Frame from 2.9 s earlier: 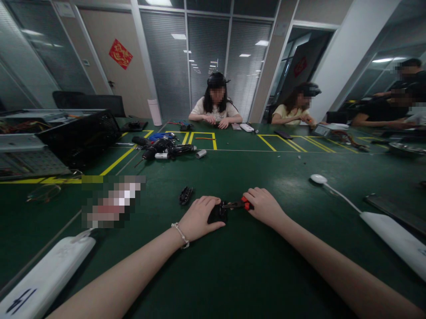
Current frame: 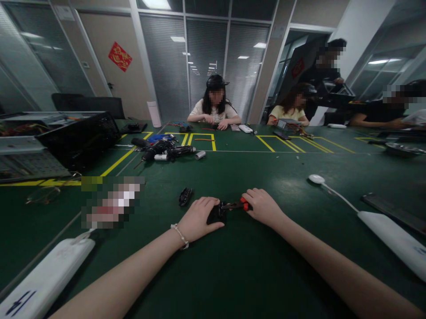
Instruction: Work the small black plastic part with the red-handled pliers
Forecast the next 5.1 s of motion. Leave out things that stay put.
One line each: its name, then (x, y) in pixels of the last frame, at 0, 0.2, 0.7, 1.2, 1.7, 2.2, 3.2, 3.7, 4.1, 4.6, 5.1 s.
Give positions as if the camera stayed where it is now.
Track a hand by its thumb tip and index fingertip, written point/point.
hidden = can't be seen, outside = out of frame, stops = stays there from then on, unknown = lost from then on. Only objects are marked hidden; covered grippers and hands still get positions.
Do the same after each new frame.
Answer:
right hand: (248, 207)/(243, 199) (245, 209)/(243, 200) (240, 211)/(244, 204) stops

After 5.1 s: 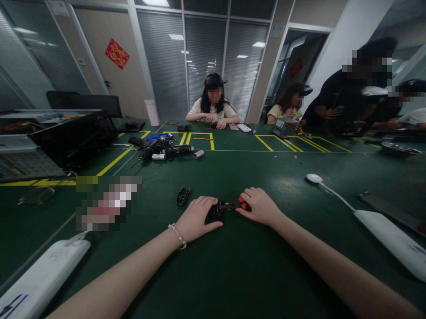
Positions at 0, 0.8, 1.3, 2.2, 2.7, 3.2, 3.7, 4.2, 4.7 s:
red-handled pliers: (240, 204) (239, 205) (239, 204) (239, 205) (238, 207) (238, 207) (239, 205) (251, 190) (257, 189)
right hand: (239, 209)/(242, 201) (238, 210)/(242, 202) (239, 210)/(242, 203) (238, 210)/(241, 202) (238, 212)/(240, 202) (238, 212)/(240, 201) (239, 211)/(242, 201) (244, 195)/(247, 194) (257, 182)/(248, 181)

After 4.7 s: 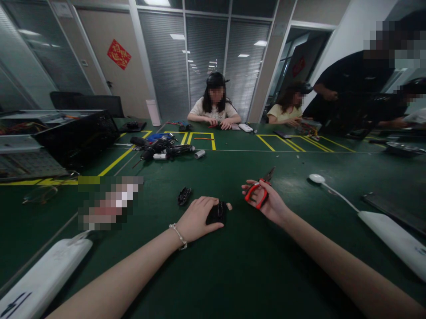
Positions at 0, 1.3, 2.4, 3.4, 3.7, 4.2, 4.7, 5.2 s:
red-handled pliers: (259, 190) (258, 191) (240, 205) stops
right hand: (259, 182)/(250, 182) (256, 189)/(249, 183) (245, 209)/(240, 200) stops

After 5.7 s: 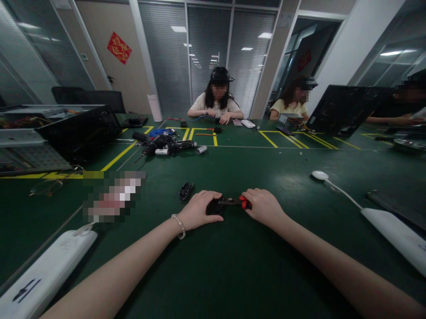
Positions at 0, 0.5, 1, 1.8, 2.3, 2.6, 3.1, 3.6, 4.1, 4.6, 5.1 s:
red-handled pliers: (240, 203) (240, 203) (240, 203) (240, 203) (241, 203) (241, 203) (240, 203) (241, 202) (245, 198) (253, 189) (256, 188)
right hand: (247, 206)/(243, 197) (247, 207)/(243, 197) (247, 206)/(243, 197) (247, 207)/(243, 198) (248, 207)/(243, 197) (247, 207)/(243, 197) (247, 207)/(243, 197) (247, 207)/(243, 197) (249, 202)/(247, 197) (259, 195)/(258, 189) (261, 194)/(260, 187)

